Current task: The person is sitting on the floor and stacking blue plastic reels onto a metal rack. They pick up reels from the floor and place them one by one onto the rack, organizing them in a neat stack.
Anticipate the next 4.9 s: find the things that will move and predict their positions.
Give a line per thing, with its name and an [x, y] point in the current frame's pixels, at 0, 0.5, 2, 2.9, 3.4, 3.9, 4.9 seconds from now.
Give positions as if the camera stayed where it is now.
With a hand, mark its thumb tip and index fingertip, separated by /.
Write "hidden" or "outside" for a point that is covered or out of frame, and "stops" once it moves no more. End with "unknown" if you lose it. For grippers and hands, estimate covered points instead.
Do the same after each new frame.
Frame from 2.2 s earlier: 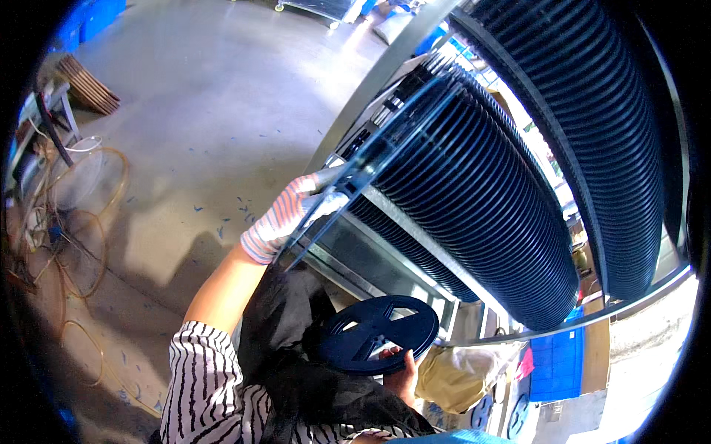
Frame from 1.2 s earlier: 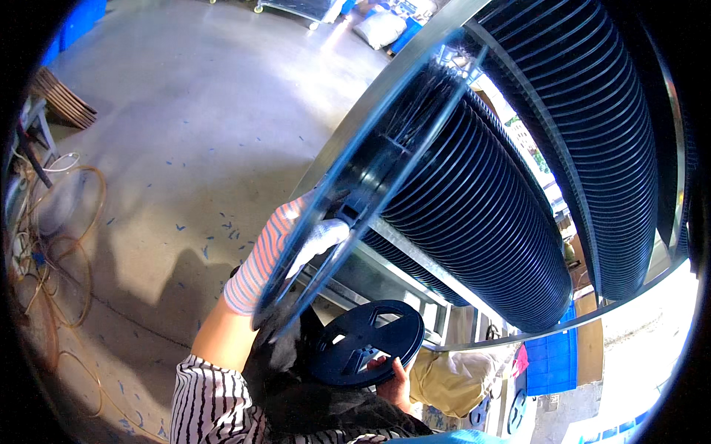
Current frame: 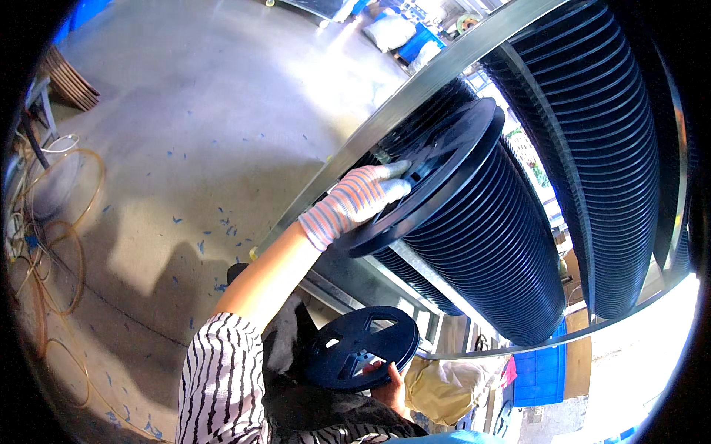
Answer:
blue plastic reel: [423, 175] [433, 154] [302, 308] [285, 253] [411, 189] [410, 153] [430, 138]
blue plastic reel: [362, 349] [360, 346] [377, 356] [378, 362] [372, 356] [365, 354] [357, 344]
left hand: [406, 186]/[407, 170] [430, 156]/[425, 158] [312, 347]/[327, 326] [266, 322]/[322, 278] [390, 255]/[390, 184] [401, 171]/[408, 149] [432, 131]/[423, 148]
right hand: [391, 364]/[395, 352] [389, 361]/[396, 349] [419, 369]/[413, 354] [429, 370]/[410, 367] [422, 362]/[413, 352] [418, 357]/[412, 349] [404, 346]/[400, 335]

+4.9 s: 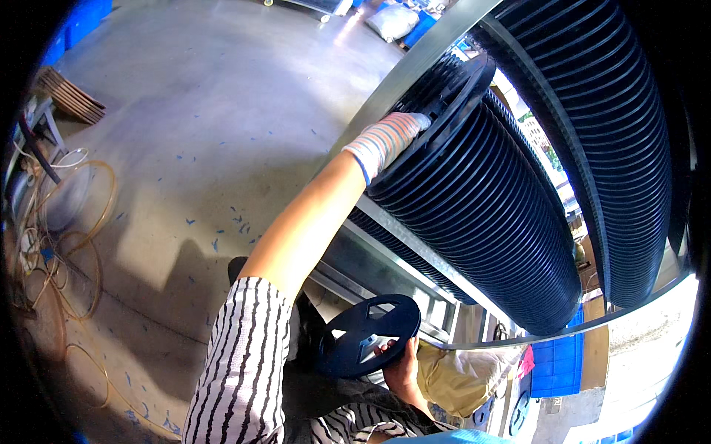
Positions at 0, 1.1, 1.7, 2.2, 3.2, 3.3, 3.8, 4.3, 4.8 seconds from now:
blue plastic reel: [431, 125] [409, 131] [409, 131] hidden hidden hidden hidden hidden hidden
blue plastic reel: [368, 336] [385, 331] [347, 284] [297, 241] [226, 268] [219, 267] [219, 248] [338, 192] [389, 170]
left hand: [430, 118]/[424, 136] [332, 251]/[325, 225] [259, 301]/[237, 274] [180, 334]/[157, 304] [203, 342]/[253, 302] [197, 338]/[246, 307] [203, 334]/[258, 287] [339, 274]/[346, 224] [377, 186]/[383, 173]
right hand: [414, 338]/[412, 327] [439, 343]/[422, 339] [443, 318]/[418, 315] [409, 269]/[394, 284] [424, 311]/[400, 278] [426, 266]/[420, 242] [396, 163]/[402, 130] [404, 169]/[410, 146] [409, 173]/[420, 144]

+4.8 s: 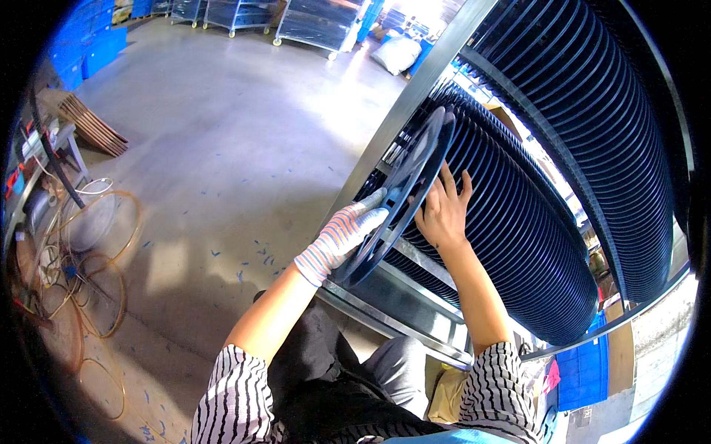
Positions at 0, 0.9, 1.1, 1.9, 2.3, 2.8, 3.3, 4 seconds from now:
blue plastic reel: [400, 198] [403, 190] [398, 179] [411, 174] [410, 171] hidden hidden hidden
left hand: [388, 210]/[394, 199] [341, 216]/[363, 196] [323, 254]/[333, 215] [337, 245]/[323, 220] [334, 249]/[311, 226] [392, 318]/[391, 296] [380, 333]/[396, 319] [373, 364]/[384, 345]
right hand: [417, 197]/[424, 170] [451, 129]/[456, 109] [453, 115]/[456, 104] [468, 99]/[466, 91] [466, 107]/[466, 96] [456, 399]/[462, 381] outside unknown

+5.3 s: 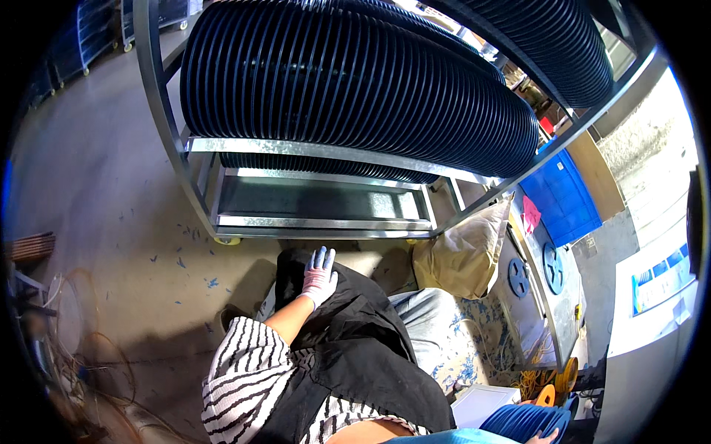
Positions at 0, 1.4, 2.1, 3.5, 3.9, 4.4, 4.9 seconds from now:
stack of blue plastic reels: [524, 425] [262, 236] [259, 248] [290, 277] [358, 186] [325, 191] [276, 192]
blue plastic reel: hidden [279, 258] [272, 241] [143, 238] [144, 241] [168, 211] hidden
right hand: [537, 425]/[557, 425] [386, 231]/[371, 243] [376, 254]/[370, 271] [376, 229]/[407, 189] [295, 156]/[286, 141] [239, 86]/[260, 77] [236, 100]/[245, 95]

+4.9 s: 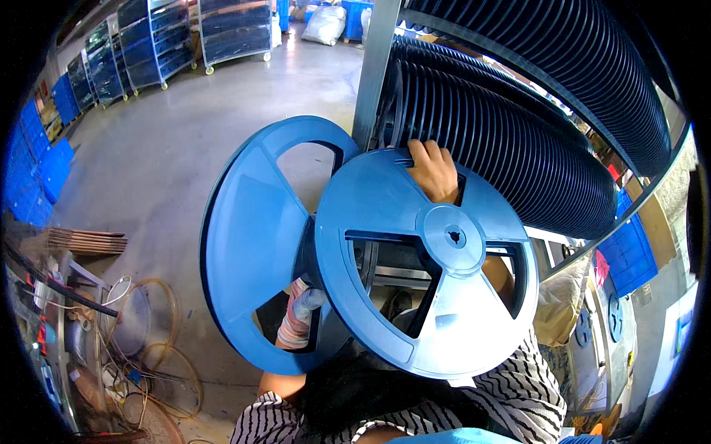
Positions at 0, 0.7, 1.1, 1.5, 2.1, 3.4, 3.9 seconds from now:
stack of blue plastic reels: [439, 255] [444, 257] [465, 273] [476, 299] [479, 323] [477, 328] [477, 330]
blue plastic reel: hidden hidden [340, 189] [329, 202] [369, 172] [392, 142] [392, 132]
right hand: [400, 166]/[407, 162] [408, 166]/[396, 148] [428, 184]/[422, 163] [449, 223]/[454, 222] [444, 260]/[456, 252] [437, 274]/[445, 268] [440, 276]/[446, 268]

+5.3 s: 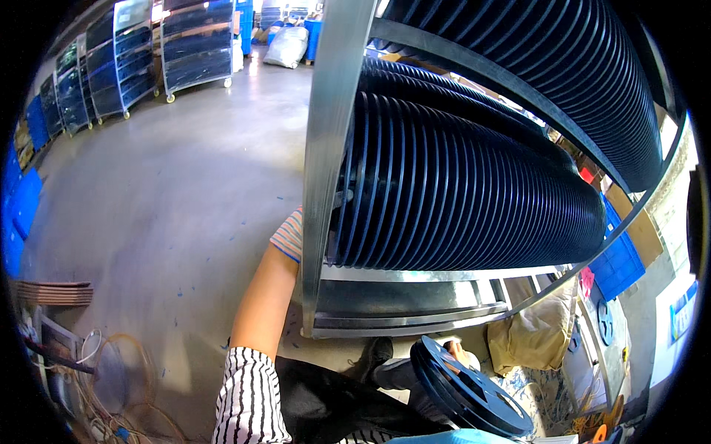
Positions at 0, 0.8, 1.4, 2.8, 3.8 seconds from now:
stack of blue plastic reels: [471, 388] [470, 388] [469, 387] [462, 387] [449, 388]
blue plastic reel: [345, 183] [343, 183] [351, 182] [345, 192] [326, 172]
left hand: [328, 206]/[336, 206] [318, 217]/[323, 210] [321, 207]/[332, 206] [320, 222]/[325, 216] [318, 213]/[324, 210]
right hand: [440, 359]/[445, 348] [440, 361]/[443, 349] [444, 360]/[445, 347] [438, 358]/[436, 344] [430, 365]/[424, 349]

